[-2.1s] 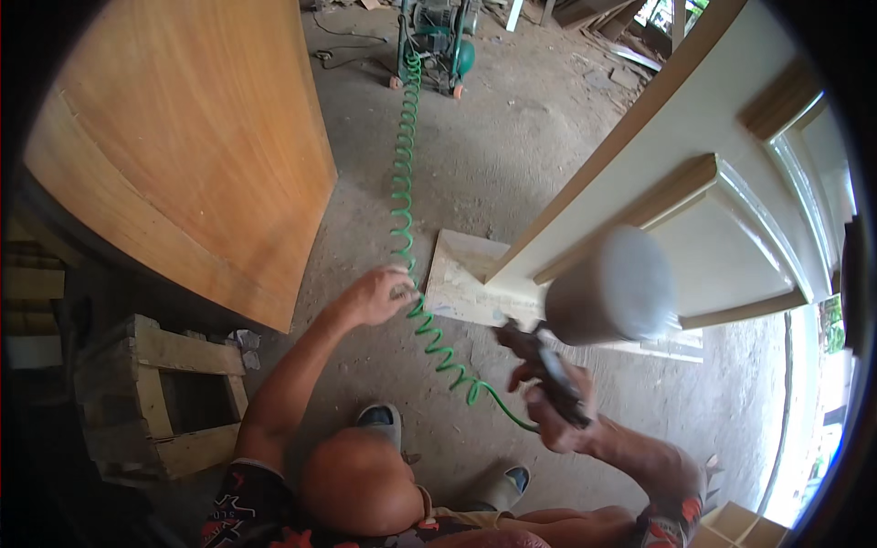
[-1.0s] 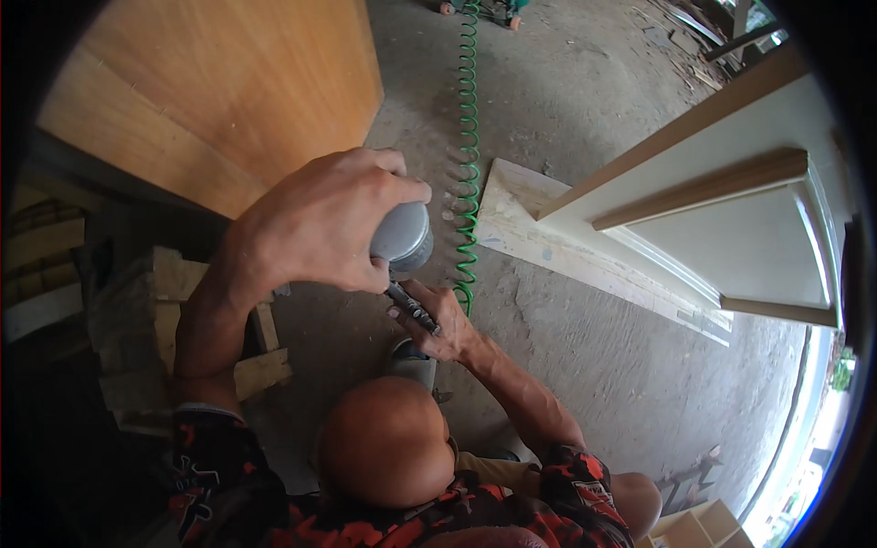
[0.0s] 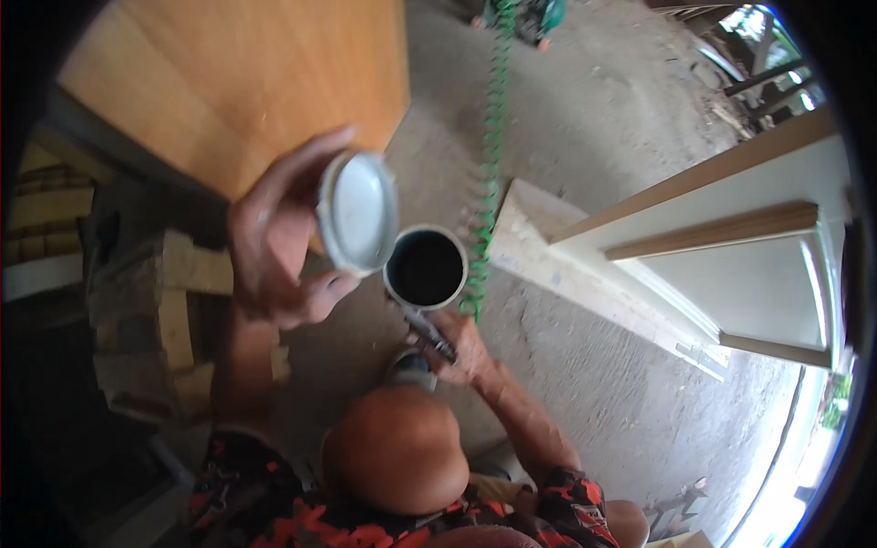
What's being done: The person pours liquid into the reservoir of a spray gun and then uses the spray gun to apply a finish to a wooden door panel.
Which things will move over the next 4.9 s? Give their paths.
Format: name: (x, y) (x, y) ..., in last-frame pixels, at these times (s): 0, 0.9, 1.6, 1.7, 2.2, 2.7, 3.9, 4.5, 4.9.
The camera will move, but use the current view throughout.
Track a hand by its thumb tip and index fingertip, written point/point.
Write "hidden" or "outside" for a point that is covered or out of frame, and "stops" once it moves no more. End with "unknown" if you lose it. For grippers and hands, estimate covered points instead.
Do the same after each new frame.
metal spray gun with cup: (423, 308) (488, 251) (515, 230) (517, 228) (523, 213) (530, 205) (526, 206) stops
round gray metal lid: (359, 212) (352, 196) (348, 202) (349, 205) (345, 207) (346, 209) (350, 213) stops
green coiled air hose: (489, 185) (515, 120) (511, 120) (511, 121) (509, 123) (508, 131) (509, 136) stops
left hand: (351, 274)/(335, 130) (348, 236)/(312, 151) (348, 245)/(302, 157) (351, 247)/(303, 158) (347, 250)/(300, 158) (346, 251)/(301, 160) (351, 256)/(307, 163) unknown
right hand: (417, 341)/(412, 312) (453, 290)/(458, 277) (472, 263)/(475, 258) (474, 261)/(478, 255) (476, 248)/(482, 242) (483, 241)/(528, 216) stops

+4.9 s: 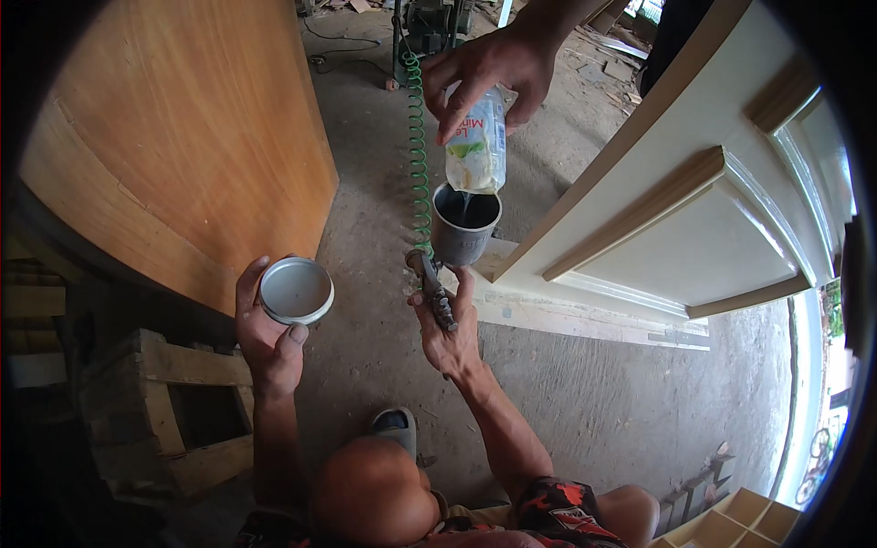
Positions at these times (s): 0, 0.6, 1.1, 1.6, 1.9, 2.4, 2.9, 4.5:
metal spray gun with cup: (447, 258) (444, 259) (420, 283) (396, 289) (383, 293) (463, 301) (560, 313) (766, 336)
round gray metal lid: (296, 290) (319, 257) (416, 230) (415, 245) (363, 231) (515, 247) (612, 237) (813, 318)
green coiled air hose: (421, 199) (419, 200) (409, 139) (457, 244) (456, 273) (421, 257) (416, 285) (431, 383)
left hand: (301, 325)/(261, 256) (320, 298)/(286, 209) (402, 262)/(435, 192) (370, 276)/(416, 211) unknown
right hand: (418, 297)/(451, 264) (415, 302)/(449, 266) (392, 329)/(424, 284) (394, 349)/(419, 297) (392, 359)/(422, 302) (428, 354)/(468, 301) (521, 394)/(567, 318) (740, 354)/(754, 339)

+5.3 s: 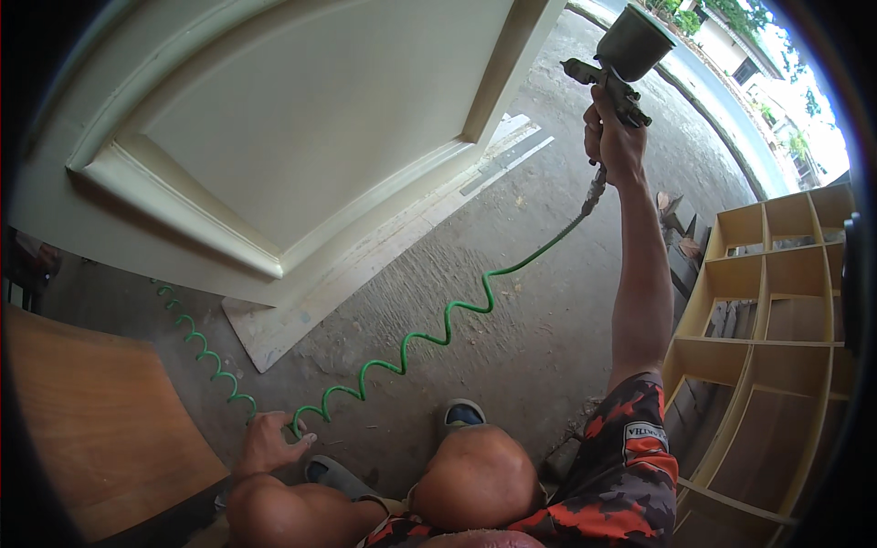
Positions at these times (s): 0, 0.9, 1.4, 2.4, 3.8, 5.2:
metal spray gun with cup: (614, 71) (621, 72) (552, 86) (280, 230) (277, 267) (279, 271)
round gray metal lid: (652, 25) (657, 26) (600, 15) (284, 101) (271, 156) (271, 176)
green coiled air hose: (304, 415) (310, 409) (287, 431) (229, 436) (201, 473) (210, 428)
left hand: (313, 438)/(300, 432) (321, 441)/(306, 434) (304, 450)/(289, 446) (287, 462)/(276, 460) (341, 532)/(250, 487) (306, 480)/(269, 457)
right hand: (594, 86)/(596, 119) (594, 79)/(594, 97) (521, 116)/(533, 107) (280, 318)/(290, 240) (277, 349)/(283, 280) (275, 357)/(287, 287)

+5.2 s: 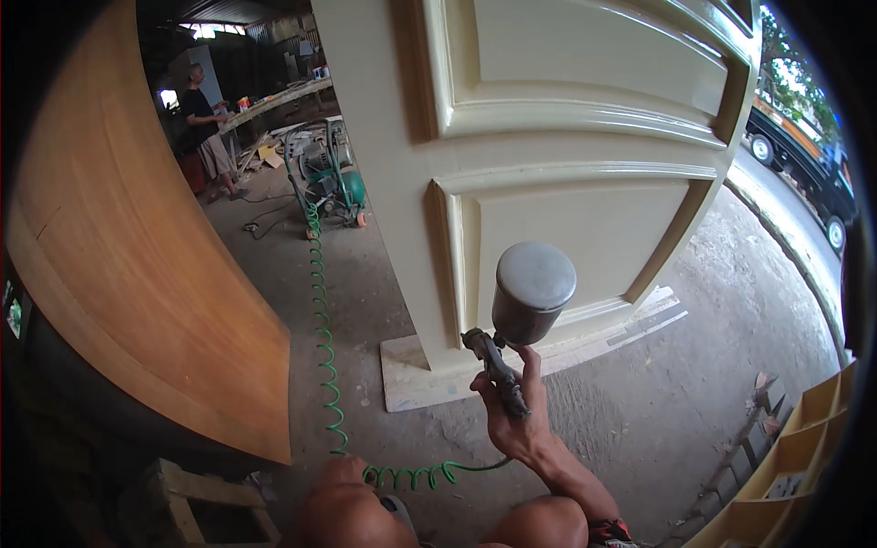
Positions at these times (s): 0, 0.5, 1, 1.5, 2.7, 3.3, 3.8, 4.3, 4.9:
metal spray gun with cup: (514, 333) (462, 338) (464, 330) (467, 329) (686, 280) (727, 269) (735, 264) (701, 274) (619, 308)
round gray metal lid: (536, 275) (474, 278) (478, 267) (482, 266) (714, 239) (753, 238) (759, 233) (729, 237) (653, 263)
green coiled air hose: (334, 418) (335, 425) (337, 436) (336, 430) (364, 431) (424, 459) (427, 459) (412, 461) (343, 433)
left hand: (390, 500)/(366, 468) (397, 496)/(381, 473) (407, 503)/(397, 488) (366, 487)/(359, 478) (403, 489)/(395, 474) (414, 487)/(410, 473) (415, 486)/(407, 473) (410, 487)/(398, 476) (380, 487)/(370, 475)
right hand: (478, 385)/(513, 345) (438, 392)/(473, 342) (439, 383)/(472, 338) (446, 384)/(482, 335) (660, 302)/(674, 287) (710, 282)/(715, 278) (713, 274)/(719, 276) (679, 292)/(690, 281) (586, 334)/(611, 315)

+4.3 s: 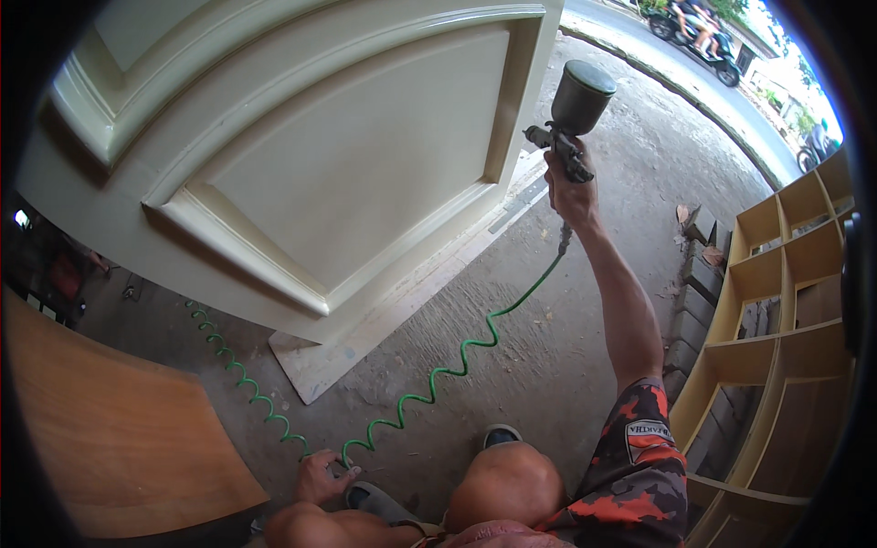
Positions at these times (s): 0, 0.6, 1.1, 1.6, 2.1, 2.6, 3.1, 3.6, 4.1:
metal spray gun with cup: (567, 127) (466, 204) (349, 304) (266, 371) (358, 283) (479, 196) (555, 155) (596, 136) (611, 127)
round gray metal lid: (591, 77) (490, 135) (347, 239) (227, 338) (355, 217) (503, 132) (583, 108) (624, 98) (638, 92)
green coiled air hose: (348, 447) (280, 451) (276, 462) (270, 462) (277, 460) (292, 452) (352, 448) (367, 433) (371, 434)
left hand: (360, 473)/(346, 467) (340, 483)/(327, 475) (329, 491)/(319, 484) (328, 497)/(315, 491) (333, 490)/(319, 485) (349, 481)/(336, 472) (363, 476)/(353, 462) (375, 467)/(366, 452) (374, 465)/(365, 451)
right hand: (544, 155)/(556, 138) (437, 251)/(461, 215) (334, 361)/(357, 305) (294, 416)/(284, 358) (350, 339)/(371, 281) (452, 244)/(474, 206) (529, 186)/(542, 163) (570, 154)/(572, 173) (591, 138)/(588, 153)

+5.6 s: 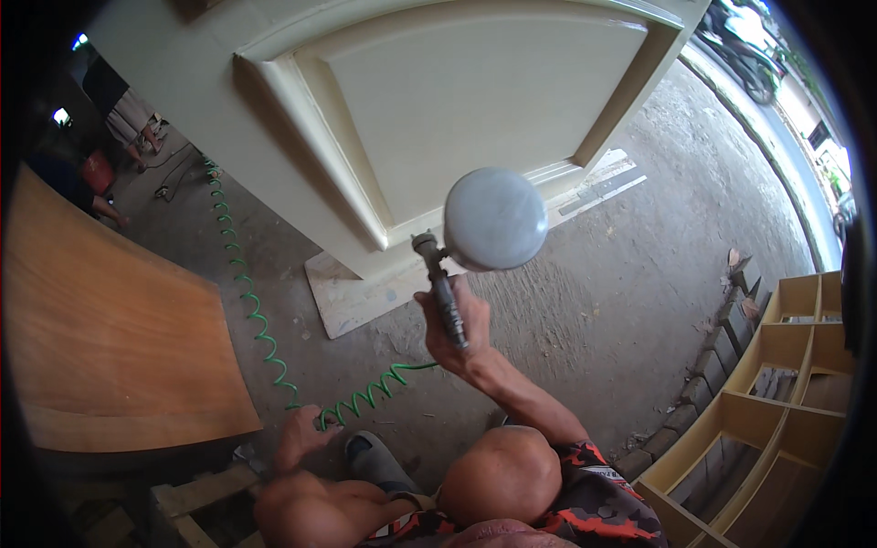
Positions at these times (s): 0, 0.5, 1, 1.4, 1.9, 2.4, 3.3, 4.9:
metal spray gun with cup: (460, 260) (350, 332) (389, 288) (493, 218) (583, 181) (663, 168) (694, 156) (466, 233)
round gray metal lid: (495, 216) (337, 286) (392, 239) (533, 163) (626, 135) (702, 138) (727, 136) (485, 176)
green coiled air hose: (288, 390) (281, 394) (285, 394) (295, 391) (345, 408) (378, 397) (401, 386) (323, 418)
left hand: (339, 430)/(327, 423) (332, 434)/(317, 429) (335, 436)/(323, 429) (345, 431)/(333, 424) (356, 429)/(346, 417) (380, 426)/(369, 409) (393, 424)/(388, 402) (331, 432)/(324, 416)
right hand: (416, 295)/(437, 294) (351, 354)/(345, 328) (376, 328)/(396, 322) (460, 263)/(475, 272) (550, 212)/(548, 223) (644, 183)/(644, 209) (676, 160)/(674, 186) (434, 272)/(457, 283)

